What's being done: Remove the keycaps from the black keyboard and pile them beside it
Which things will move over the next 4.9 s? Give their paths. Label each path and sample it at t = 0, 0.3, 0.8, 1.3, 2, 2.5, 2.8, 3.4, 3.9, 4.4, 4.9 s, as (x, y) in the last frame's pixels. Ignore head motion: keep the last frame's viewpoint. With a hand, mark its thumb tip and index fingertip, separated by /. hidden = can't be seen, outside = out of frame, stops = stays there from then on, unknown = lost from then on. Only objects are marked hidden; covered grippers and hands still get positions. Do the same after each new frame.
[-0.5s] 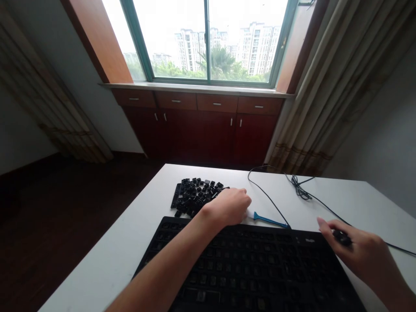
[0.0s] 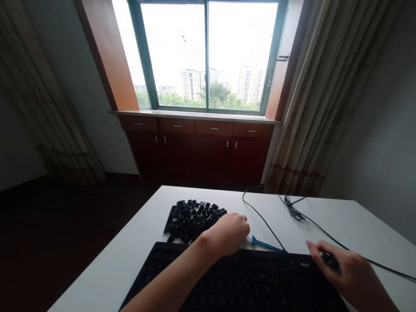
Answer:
black metal-tipped prying tool: (329, 259) (329, 258) (329, 262) (313, 291) outside (300, 311) (310, 301) (311, 303) (306, 298) (305, 299) (306, 302)
left hand: (238, 236)/(239, 242) (243, 235)/(241, 242) (248, 237)/(250, 237) (268, 302)/(277, 307) (265, 309)/(268, 298) (264, 311)/(270, 302) (267, 311)/(269, 308) (254, 280)/(261, 278) (258, 285)/(269, 280) (260, 295)/(261, 279) (261, 294)/(267, 285)
right hand: (310, 252)/(313, 259) (312, 251)/(317, 264) (311, 252)/(316, 267) (294, 282)/(294, 288) (277, 305)/(261, 278) (284, 298)/(273, 282) (292, 287)/(282, 274) (292, 286)/(277, 270) (292, 287)/(279, 274) (285, 294)/(285, 284) (288, 293)/(279, 279)

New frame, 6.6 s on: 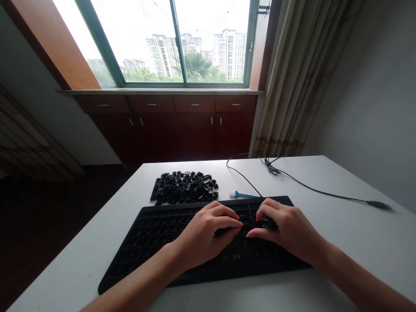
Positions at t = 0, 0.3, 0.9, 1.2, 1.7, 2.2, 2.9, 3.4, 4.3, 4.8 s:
black metal-tipped prying tool: (268, 224) (269, 224) (271, 230) (272, 236) (271, 233) (293, 192) (292, 194) (290, 193) (264, 244) (251, 253)
left hand: (238, 230)/(246, 229) (238, 228)/(245, 228) (237, 228)/(242, 225) (238, 230)/(241, 229) (235, 227)/(240, 215) (233, 224)/(239, 214) (238, 228)/(244, 225) (239, 230)/(244, 225) (218, 224)/(224, 223) (226, 232)/(230, 233)
right hand: (251, 234)/(262, 223) (251, 231)/(256, 221) (255, 242)/(251, 219) (257, 239)/(247, 225) (258, 233)/(255, 226) (281, 190)/(280, 187) (283, 192)/(275, 187) (281, 192)/(274, 187) (245, 241)/(237, 231) (237, 250)/(228, 241)

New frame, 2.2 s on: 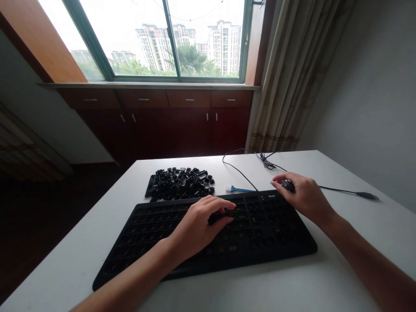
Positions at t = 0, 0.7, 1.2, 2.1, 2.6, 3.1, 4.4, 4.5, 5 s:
black metal-tipped prying tool: (287, 185) (286, 187) (285, 187) (260, 235) (247, 245) (244, 245) (243, 211) (255, 205) (228, 223)
left hand: (229, 218)/(235, 208) (234, 221)/(240, 218) (234, 223)/(240, 218) (215, 218)/(220, 216) (222, 225)/(227, 226) (223, 225)/(227, 225) (208, 196)/(211, 193) stops
right hand: (275, 183)/(275, 181) (277, 186)/(270, 181) (276, 185)/(270, 181) (241, 233)/(233, 224) (233, 242)/(225, 234) (233, 242)/(223, 233) (212, 206)/(235, 237) (217, 200)/(237, 232) (200, 220)/(229, 243)

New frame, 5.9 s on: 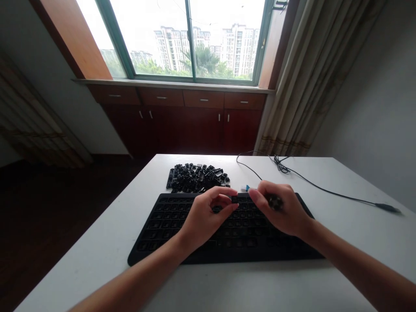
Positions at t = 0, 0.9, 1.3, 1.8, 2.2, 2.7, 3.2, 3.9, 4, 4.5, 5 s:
black metal-tipped prying tool: (275, 202) (288, 193) (310, 195) (312, 198) (312, 196) (310, 199) (314, 200) (300, 201) (302, 201) (336, 197) (315, 186)
left hand: (238, 206)/(237, 194) (249, 234)/(258, 227) (248, 234)/(257, 234) stops
right hand: (251, 196)/(264, 209) (276, 191)/(270, 187) (298, 207)/(295, 208) (304, 216)/(294, 209) (300, 212)/(297, 209) (300, 216)/(293, 210) (304, 216)/(300, 211) (291, 218)/(285, 209) (293, 220)/(285, 206) (302, 186)/(318, 214) (293, 178)/(311, 203)

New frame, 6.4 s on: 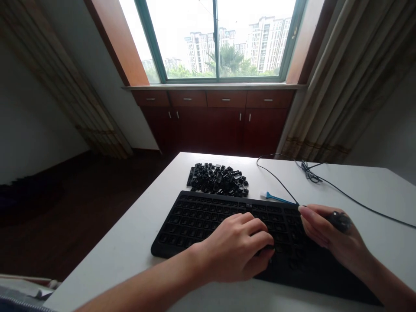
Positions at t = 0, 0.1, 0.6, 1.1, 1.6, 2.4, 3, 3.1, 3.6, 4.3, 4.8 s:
black metal-tipped prying tool: (338, 221) (341, 222) (349, 219) (346, 223) (344, 222) (341, 222) (308, 251) (303, 252) (315, 246) (306, 242) (309, 239)
left hand: (272, 253)/(274, 247) (274, 256)/(275, 246) (207, 175)/(205, 172) (205, 182)/(204, 177) (211, 183)/(217, 174) (214, 178)/(216, 175) (269, 226)/(274, 220) (270, 229)/(275, 223) (269, 231)/(270, 218) (267, 235)/(263, 220) (268, 236)/(264, 222)
right hand: (300, 208)/(322, 237) (303, 210)/(324, 239) (311, 206)/(327, 235) (309, 208)/(326, 239) (307, 209)/(326, 239) (305, 209)/(323, 239) (283, 236)/(274, 221) (282, 239)/(271, 225) (291, 232)/(289, 230) (289, 232)/(274, 220) (285, 231)/(276, 218)

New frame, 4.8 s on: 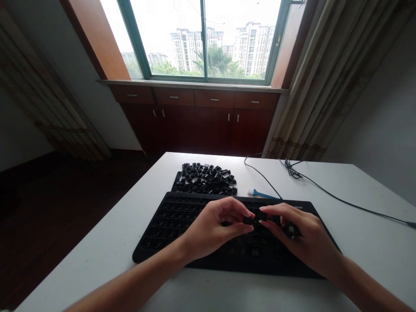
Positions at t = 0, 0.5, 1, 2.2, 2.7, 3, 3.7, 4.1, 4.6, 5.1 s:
black metal-tipped prying tool: (291, 230) (290, 228) (288, 236) (296, 245) (292, 248) (272, 310) outside outside outside hidden
black square keycap: (259, 216) (262, 215) (261, 223) (259, 224) (261, 229) (240, 290) (240, 311) outside outside outside
left hand: (254, 231)/(251, 218) (255, 230)/(256, 220) (256, 234)/(265, 218) (259, 235)/(260, 222) (258, 233)/(261, 223) (238, 207)/(239, 200) (238, 213)/(240, 208) (238, 212)/(240, 208) (237, 213)/(240, 209) (240, 235)/(239, 232)
right hand: (270, 224)/(262, 213) (269, 225)/(262, 213) (268, 231)/(263, 224) (271, 233)/(262, 223) (267, 237)/(260, 227) (250, 298)/(241, 283) (260, 309)/(243, 290) outside/(244, 300) outside/(251, 306) outside

